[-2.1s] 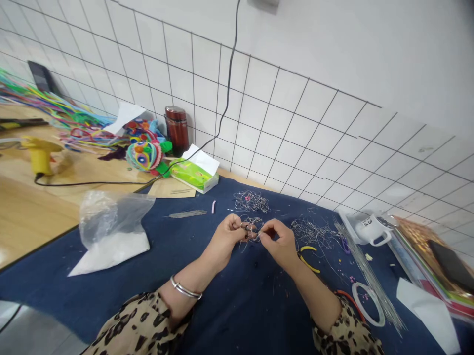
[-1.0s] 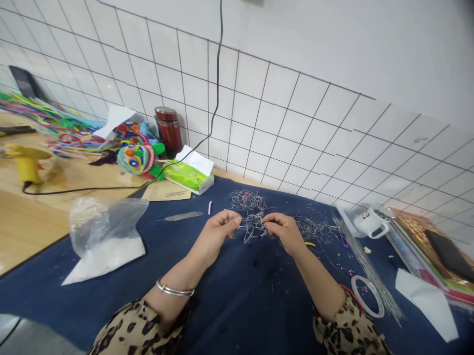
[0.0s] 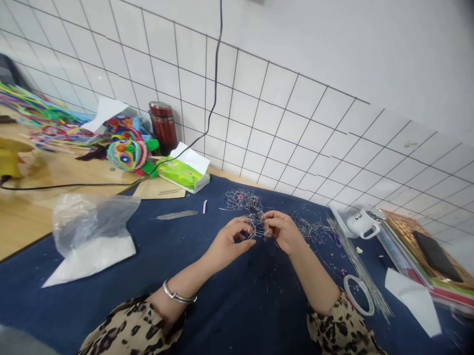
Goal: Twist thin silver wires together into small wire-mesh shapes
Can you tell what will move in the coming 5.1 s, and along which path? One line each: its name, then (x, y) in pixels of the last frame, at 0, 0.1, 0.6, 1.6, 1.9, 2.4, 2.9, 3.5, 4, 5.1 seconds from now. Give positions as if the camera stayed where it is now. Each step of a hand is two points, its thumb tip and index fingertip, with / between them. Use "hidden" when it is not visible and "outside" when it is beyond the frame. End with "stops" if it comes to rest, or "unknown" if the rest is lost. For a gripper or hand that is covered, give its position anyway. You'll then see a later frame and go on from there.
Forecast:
left hand: (254, 242)/(254, 235) (251, 237)/(249, 238) (246, 234)/(247, 235) (236, 221)/(238, 226) (236, 222)/(238, 225) (246, 228)/(248, 227) (245, 227)/(244, 226) (239, 225)/(237, 224) (244, 226)/(244, 228) (249, 233)/(248, 232)

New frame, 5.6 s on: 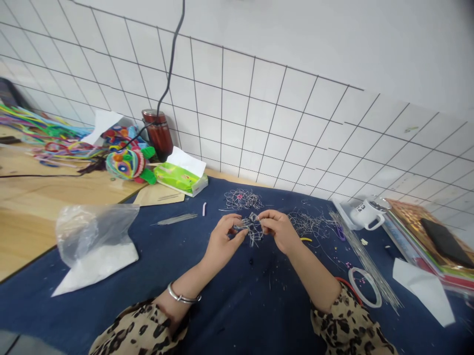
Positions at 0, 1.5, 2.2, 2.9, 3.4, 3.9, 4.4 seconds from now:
left hand: (246, 232)/(246, 227) (246, 234)/(246, 216) (239, 225)/(239, 219) (243, 232)/(240, 225) (246, 235)/(239, 227) (244, 233)/(238, 225) (238, 225)/(236, 221)
right hand: (262, 222)/(258, 219) (267, 219)/(262, 216) (266, 220)/(262, 217) (268, 224)/(264, 220) (261, 237)/(255, 229) (252, 236)/(253, 226) (256, 229)/(254, 220)

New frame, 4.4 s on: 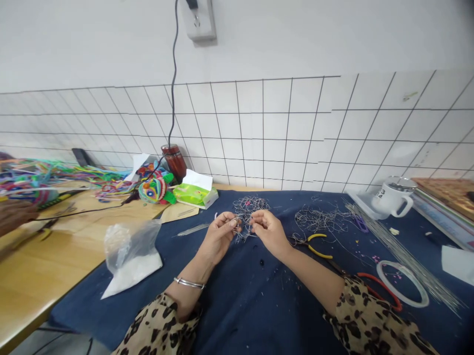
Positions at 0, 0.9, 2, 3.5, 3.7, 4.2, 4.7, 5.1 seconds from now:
small silver wire-mesh shape: (244, 226) (243, 228) (250, 230) (248, 241) (250, 241) (253, 234) (254, 231) (252, 230)
left hand: (236, 222)/(235, 218) (239, 223)/(239, 219) (250, 234)/(249, 225) (243, 239)/(250, 241) (246, 233)/(251, 228) (247, 232)/(247, 228) (246, 240)/(249, 235) (243, 236)/(246, 232)
right hand: (255, 225)/(252, 217) (251, 233)/(247, 231) (259, 225)/(256, 228) (256, 237)/(251, 226) (257, 234)/(254, 227) (260, 228)/(260, 221) (261, 226)/(260, 216) (260, 227)/(259, 215)

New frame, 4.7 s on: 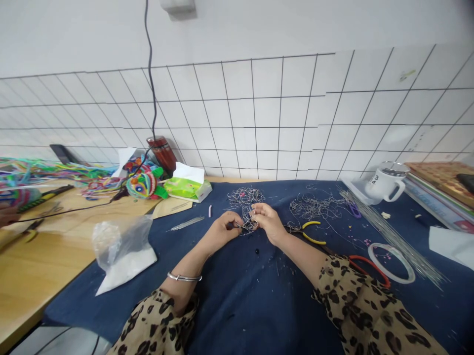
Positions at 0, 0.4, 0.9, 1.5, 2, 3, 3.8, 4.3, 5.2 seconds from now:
small silver wire-mesh shape: (248, 222) (246, 221) (248, 221) (248, 222) (244, 222) (240, 219) (239, 218) (243, 215) (245, 213)
left hand: (240, 230)/(242, 226) (237, 227)/(239, 223) (240, 225)/(244, 220) (242, 226)/(246, 224) (239, 224)/(241, 222) (233, 215)/(234, 215) (226, 213)/(229, 216) (231, 215)/(233, 214) (247, 226)/(237, 204)
right hand: (254, 216)/(253, 207) (253, 217)/(253, 206) (255, 215)/(254, 205) (253, 214)/(252, 206) (254, 212)/(252, 212) (250, 220)/(247, 214) (248, 221)/(251, 220) (252, 213)/(255, 217) (253, 208)/(257, 216)

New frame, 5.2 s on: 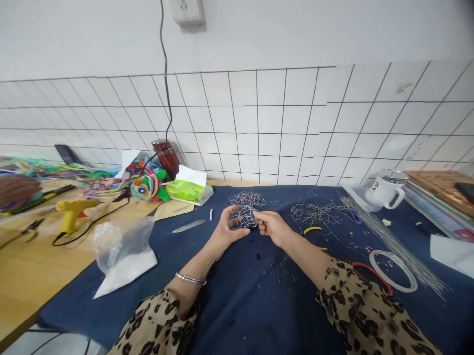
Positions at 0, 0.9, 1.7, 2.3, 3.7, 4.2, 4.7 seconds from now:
small silver wire-mesh shape: (247, 217) (247, 221) (247, 217) (241, 215) (239, 209) (242, 213) (243, 211)
left hand: (249, 230)/(240, 208) (241, 221)/(240, 214) (236, 218)/(237, 212) (232, 221)/(231, 206) (231, 218)/(231, 213) (234, 223)/(240, 218) (238, 223)/(243, 219)
right hand: (256, 213)/(259, 220) (255, 213)/(257, 221) (260, 203)/(255, 216) (255, 216)/(253, 221) (259, 212)/(255, 211) (255, 215)/(253, 217) (255, 212)/(249, 205)

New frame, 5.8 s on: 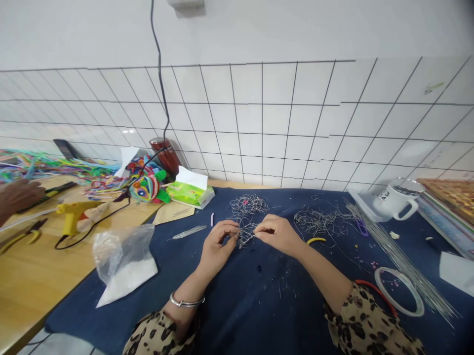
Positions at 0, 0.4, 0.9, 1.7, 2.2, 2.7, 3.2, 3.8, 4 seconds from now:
small silver wire-mesh shape: (246, 232) (244, 233) (247, 239) (246, 246) (243, 244) (243, 250) (242, 251) (246, 260) (247, 259)
left hand: (236, 236)/(240, 234) (234, 236)/(235, 239) (241, 235)/(236, 235) (246, 240)/(244, 233) (244, 245)/(242, 237) (245, 246)/(241, 238) (246, 247)/(242, 240) (249, 251)/(249, 243) (249, 254)/(251, 250)
right hand: (259, 233)/(254, 235) (260, 238)/(255, 242) (259, 240)/(254, 245) (260, 249)/(259, 254) (254, 250)/(257, 252) (253, 250)/(255, 252) (251, 248)/(252, 249) (255, 251)/(256, 254) (257, 251)/(256, 254)

